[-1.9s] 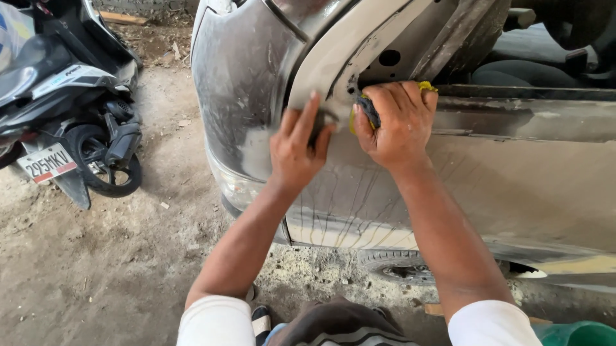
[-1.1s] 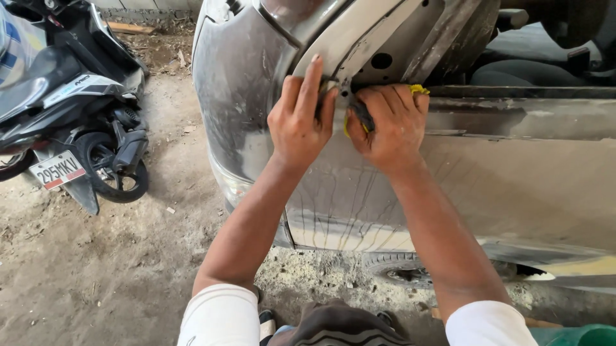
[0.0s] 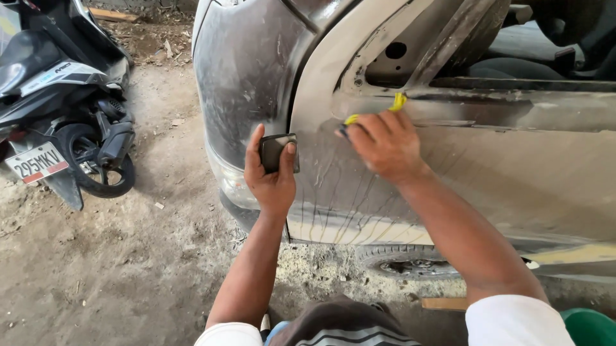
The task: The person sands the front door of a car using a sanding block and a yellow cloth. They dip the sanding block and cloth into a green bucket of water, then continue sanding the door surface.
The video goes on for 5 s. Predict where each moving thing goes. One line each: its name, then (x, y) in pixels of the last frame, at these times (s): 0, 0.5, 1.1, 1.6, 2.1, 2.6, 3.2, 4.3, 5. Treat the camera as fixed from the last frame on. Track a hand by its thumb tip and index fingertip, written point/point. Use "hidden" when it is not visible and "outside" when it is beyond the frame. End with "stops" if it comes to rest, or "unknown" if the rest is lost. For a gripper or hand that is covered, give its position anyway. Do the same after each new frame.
black and yellow sanding block with sandpaper: (279, 153) (309, 156) (340, 157) (414, 136) (417, 107) (422, 112) (396, 124) (343, 113) (378, 114)
yellow and grey cloth: (371, 115) (340, 192) (348, 209) (336, 188) (309, 126) (312, 133) (305, 130) stops
left hand: (288, 147)/(260, 129) (312, 161)/(294, 139) (346, 196)/(317, 166) (342, 191)/(341, 184) (312, 124)/(303, 106) (319, 129)/(310, 111) (318, 119)/(303, 109) stops
right hand: (336, 135)/(355, 132) (327, 181)/(331, 168) (344, 161)/(340, 158) (407, 143)/(412, 135) (414, 108)/(416, 89) (409, 116)/(419, 100) (386, 126)/(407, 92) (349, 120)/(344, 100) (374, 125)/(373, 99)

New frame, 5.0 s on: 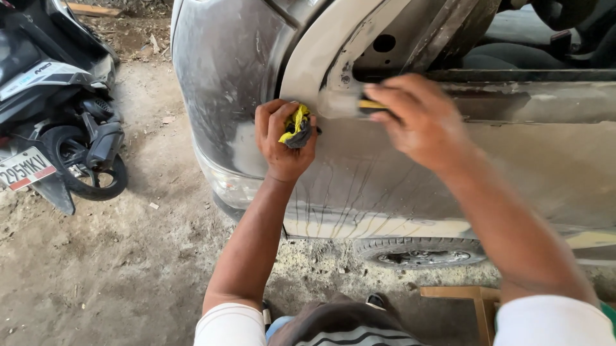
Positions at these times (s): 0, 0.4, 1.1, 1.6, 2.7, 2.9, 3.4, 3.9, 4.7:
black and yellow sanding block with sandpaper: (373, 105) (399, 104) (336, 107) (350, 109) (396, 104) (348, 110) (344, 108) (347, 109) (395, 108)
right hand: (369, 117)/(368, 90) (384, 114)/(388, 86) (342, 115)/(340, 92) (352, 124)/(351, 93) (378, 118)/(384, 87) (349, 119)/(354, 90) (348, 120)/(350, 89) (350, 126)/(350, 92) (383, 117)/(393, 84)

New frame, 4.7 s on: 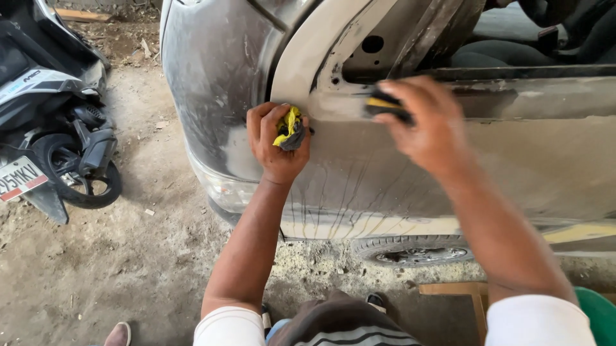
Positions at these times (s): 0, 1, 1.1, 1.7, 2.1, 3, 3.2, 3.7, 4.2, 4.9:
black and yellow sanding block with sandpaper: (386, 105) (423, 101) (372, 103) (414, 121) (419, 105) (376, 136) (370, 145) (416, 105) (367, 105) (374, 113)
yellow and grey cloth: (290, 130) (292, 130) (293, 130) (292, 128) (290, 127) (352, 157) (346, 157) (305, 133) (298, 133) (303, 137)
left hand: (304, 117)/(287, 106) (306, 118)/(288, 107) (306, 118)/(289, 107) (305, 117)/(288, 105) (302, 115)/(285, 105) (370, 157)/(360, 155) (369, 157)/(359, 154) (325, 126)/(315, 119) (306, 115)/(293, 111) (310, 118)/(297, 114)
right hand: (375, 115)/(383, 82) (395, 110)/(422, 82) (358, 113)/(385, 86) (398, 119)/(426, 127) (411, 100)/(441, 88) (386, 132)/(381, 99) (378, 135)/(372, 111) (398, 111)/(418, 89) (362, 109)/(374, 88) (362, 115)/(378, 97)

